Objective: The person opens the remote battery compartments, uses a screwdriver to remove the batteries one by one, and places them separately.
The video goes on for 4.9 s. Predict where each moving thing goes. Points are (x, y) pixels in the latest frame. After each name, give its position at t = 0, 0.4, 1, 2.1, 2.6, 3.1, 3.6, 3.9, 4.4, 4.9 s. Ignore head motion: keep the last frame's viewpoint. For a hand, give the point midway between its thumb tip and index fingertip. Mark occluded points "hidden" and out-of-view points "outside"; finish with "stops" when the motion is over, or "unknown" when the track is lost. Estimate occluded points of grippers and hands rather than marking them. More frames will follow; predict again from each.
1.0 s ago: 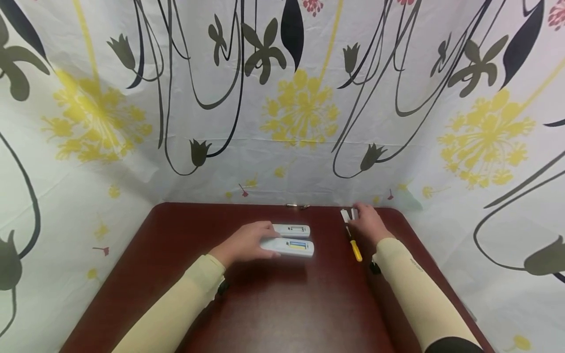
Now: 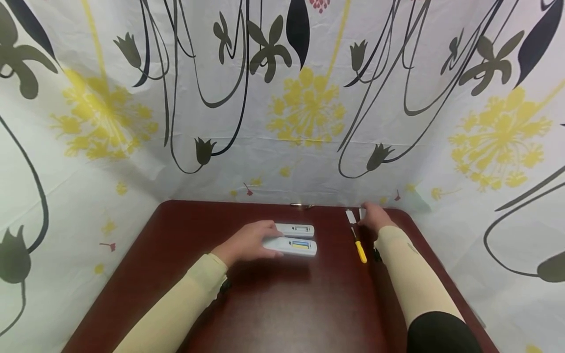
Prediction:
right hand: (366, 215) (365, 214) (365, 217) (353, 216) (320, 226) (303, 246) (301, 249) stops

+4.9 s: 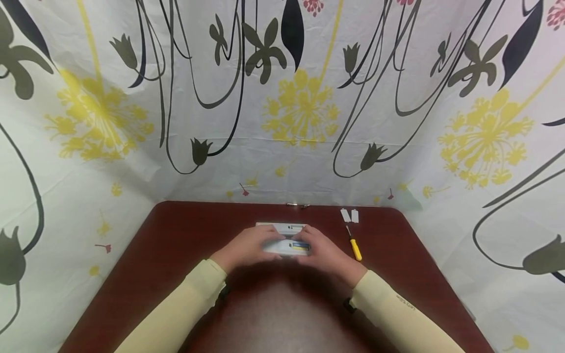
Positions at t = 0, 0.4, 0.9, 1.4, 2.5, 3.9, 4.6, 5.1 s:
right hand: (297, 251) (298, 254) (298, 258) (299, 259) (299, 260) (298, 260) (303, 253) (331, 233)

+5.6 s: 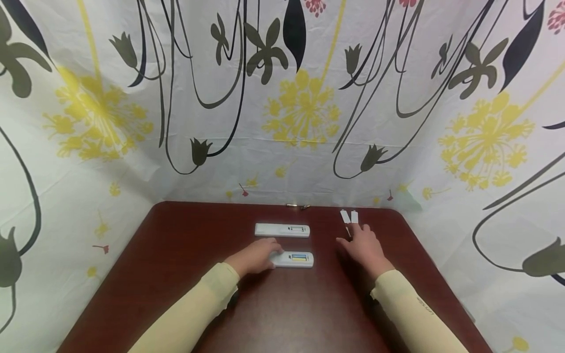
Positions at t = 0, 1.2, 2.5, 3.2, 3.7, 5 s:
yellow-handled screwdriver: (351, 239) (351, 239) (351, 239) (347, 237) (335, 240) (318, 257)
right hand: (348, 233) (354, 242) (359, 239) (348, 237) (337, 240) (322, 260)

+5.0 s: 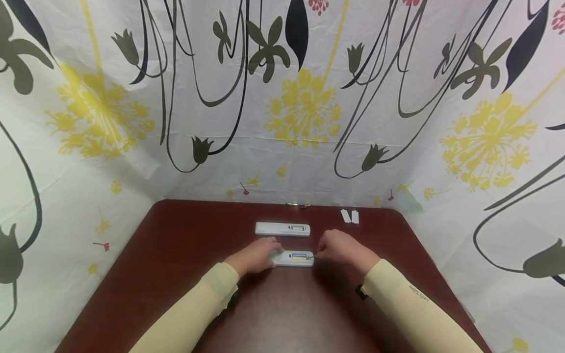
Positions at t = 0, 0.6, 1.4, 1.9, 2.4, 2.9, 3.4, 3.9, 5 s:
yellow-handled screwdriver: (319, 256) (311, 249) (318, 253) (318, 253) (318, 242) (319, 230) (318, 237) (321, 247) (314, 250)
yellow battery: (299, 259) (299, 259) (299, 259) (299, 259) (290, 252) (280, 245) stops
right hand: (323, 259) (317, 249) (327, 255) (326, 256) unknown

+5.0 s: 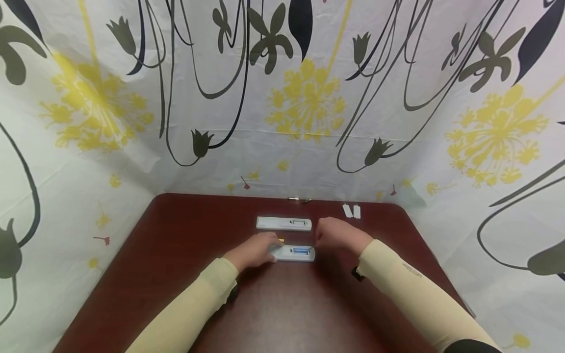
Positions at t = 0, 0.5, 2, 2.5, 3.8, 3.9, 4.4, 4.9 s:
yellow-handled screwdriver: (316, 246) (312, 245) (316, 240) (314, 220) (317, 223) (317, 223) (318, 223) (323, 224)
blue battery: (301, 251) (301, 251) (301, 246) (316, 225) hidden hidden hidden hidden
right hand: (327, 245) (319, 242) (324, 236) (318, 220) (322, 227) (322, 227) (323, 226) (328, 225)

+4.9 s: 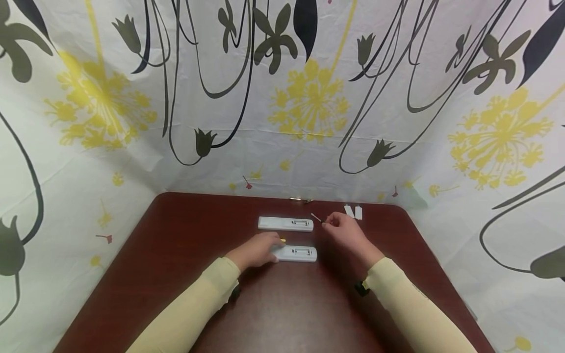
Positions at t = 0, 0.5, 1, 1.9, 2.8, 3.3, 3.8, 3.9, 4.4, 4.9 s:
yellow-handled screwdriver: (325, 225) (335, 224) (347, 226) (361, 226) (362, 227) (359, 236) (358, 240) (358, 241) (358, 242) hidden
right hand: (330, 226) (339, 226) (352, 227) (366, 227) (368, 229) (365, 234) (364, 237) stops

